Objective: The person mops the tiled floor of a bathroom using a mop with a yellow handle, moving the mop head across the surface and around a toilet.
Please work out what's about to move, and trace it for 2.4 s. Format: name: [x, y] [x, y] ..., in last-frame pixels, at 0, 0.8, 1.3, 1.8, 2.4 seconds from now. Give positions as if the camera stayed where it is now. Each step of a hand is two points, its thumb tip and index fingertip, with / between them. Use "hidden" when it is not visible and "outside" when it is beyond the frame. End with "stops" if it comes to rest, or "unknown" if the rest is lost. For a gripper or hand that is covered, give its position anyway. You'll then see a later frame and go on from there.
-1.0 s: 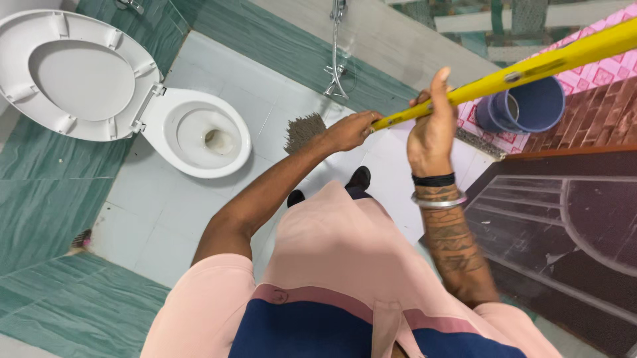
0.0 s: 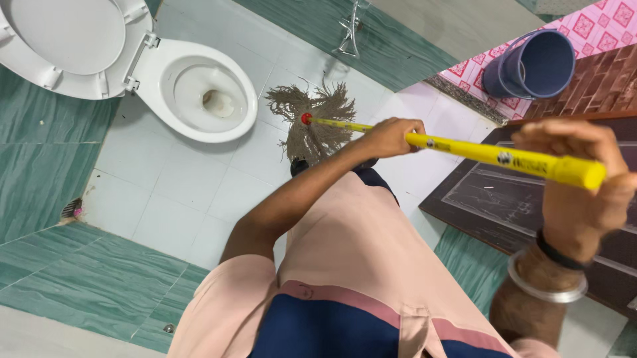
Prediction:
string mop with yellow handle: [383, 132] [381, 151] [291, 81] [442, 139] [414, 144]
left hand: [419, 150]/[419, 142] [408, 186]/[413, 184] [314, 116]/[308, 100] [479, 176]/[490, 159] [441, 161]/[441, 157]
right hand: [632, 182]/[552, 150] [502, 245]/[497, 233] [376, 144]/[372, 129] [625, 240]/[621, 235] [575, 220]/[580, 215]

